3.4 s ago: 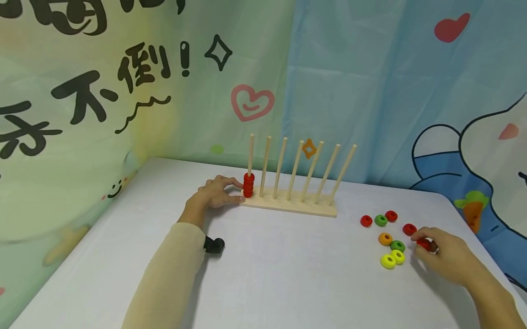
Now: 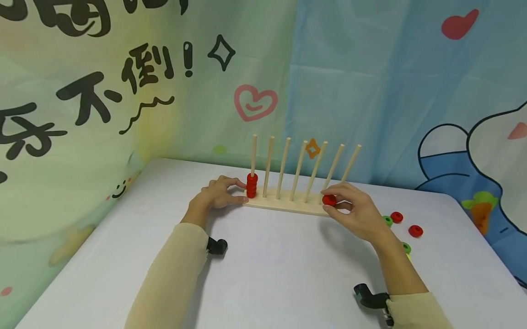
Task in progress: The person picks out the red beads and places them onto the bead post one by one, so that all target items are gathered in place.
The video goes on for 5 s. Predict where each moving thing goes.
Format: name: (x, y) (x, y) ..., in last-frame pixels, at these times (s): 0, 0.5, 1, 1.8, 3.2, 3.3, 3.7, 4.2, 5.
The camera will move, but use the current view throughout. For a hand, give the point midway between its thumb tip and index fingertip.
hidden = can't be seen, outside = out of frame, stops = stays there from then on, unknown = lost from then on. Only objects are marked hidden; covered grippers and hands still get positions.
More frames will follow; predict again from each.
red wooden bead: (329, 199) (321, 195) (303, 193) (277, 187) (258, 154) (258, 153) (258, 140) (259, 135) (252, 172)
right hand: (327, 200) (320, 197) (304, 195) (278, 188) (262, 156) (261, 155) (260, 141) (260, 136) (259, 143)

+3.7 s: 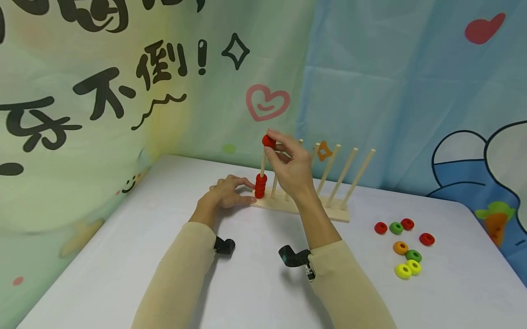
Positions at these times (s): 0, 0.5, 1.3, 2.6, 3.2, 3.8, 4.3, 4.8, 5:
red wooden bead: (268, 141) (270, 135) (261, 172) stops
right hand: (273, 142) (273, 137) (271, 143) (312, 181) (338, 188) (355, 192) (370, 196) (387, 201) (395, 203)

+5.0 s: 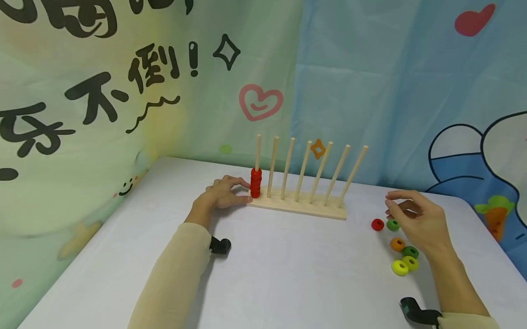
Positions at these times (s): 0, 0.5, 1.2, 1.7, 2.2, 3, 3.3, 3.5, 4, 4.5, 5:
red wooden bead: (422, 235) (422, 235) (422, 235) (422, 235) (422, 235) (429, 234) (430, 232) (431, 230) (421, 220) (403, 204) (385, 195)
right hand: (390, 200) (399, 207) (415, 212) (418, 223) (424, 235) (425, 233) (424, 228) (423, 224) (415, 216) (400, 202) (382, 192)

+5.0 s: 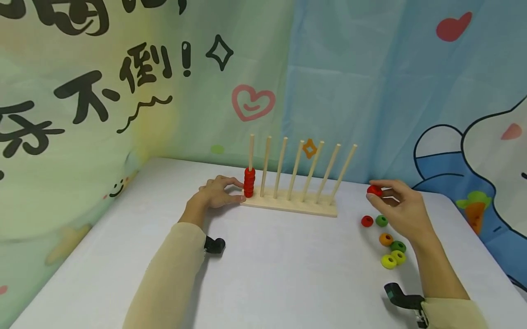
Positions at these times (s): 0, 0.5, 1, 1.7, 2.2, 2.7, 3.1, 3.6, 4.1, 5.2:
red wooden bead: (375, 191) (352, 185) (331, 178) (303, 169) (296, 170) (285, 168) (274, 166) (264, 160) (256, 144) (251, 152)
right hand: (371, 190) (350, 183) (333, 178) (305, 171) (297, 173) (289, 170) (279, 167) (266, 161) (260, 145) (258, 131)

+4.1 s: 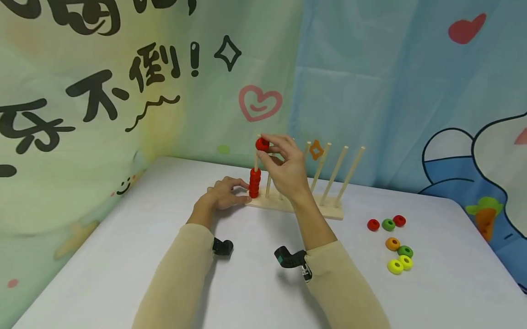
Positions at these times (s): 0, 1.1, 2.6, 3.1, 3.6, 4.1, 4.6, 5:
red wooden bead: (262, 144) (257, 153) (256, 166) stops
right hand: (267, 145) (265, 132) (304, 182) (324, 190) (339, 198) (360, 201) (370, 207) (370, 213)

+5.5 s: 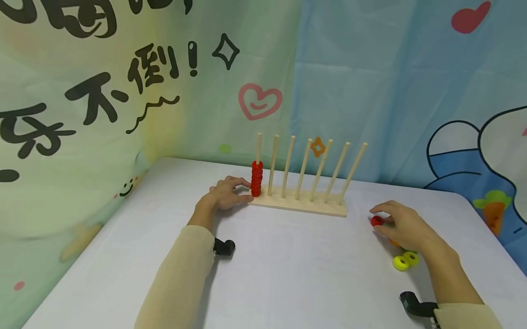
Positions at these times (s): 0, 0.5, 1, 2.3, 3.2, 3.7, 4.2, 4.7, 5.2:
red wooden bead: (376, 221) (372, 223) (367, 217) (335, 203) (317, 191) (306, 188) (294, 183) (288, 178) (278, 174)
right hand: (375, 221) (372, 224) (364, 219) (336, 205) (318, 193) (307, 190) (296, 185) (290, 179) (281, 176)

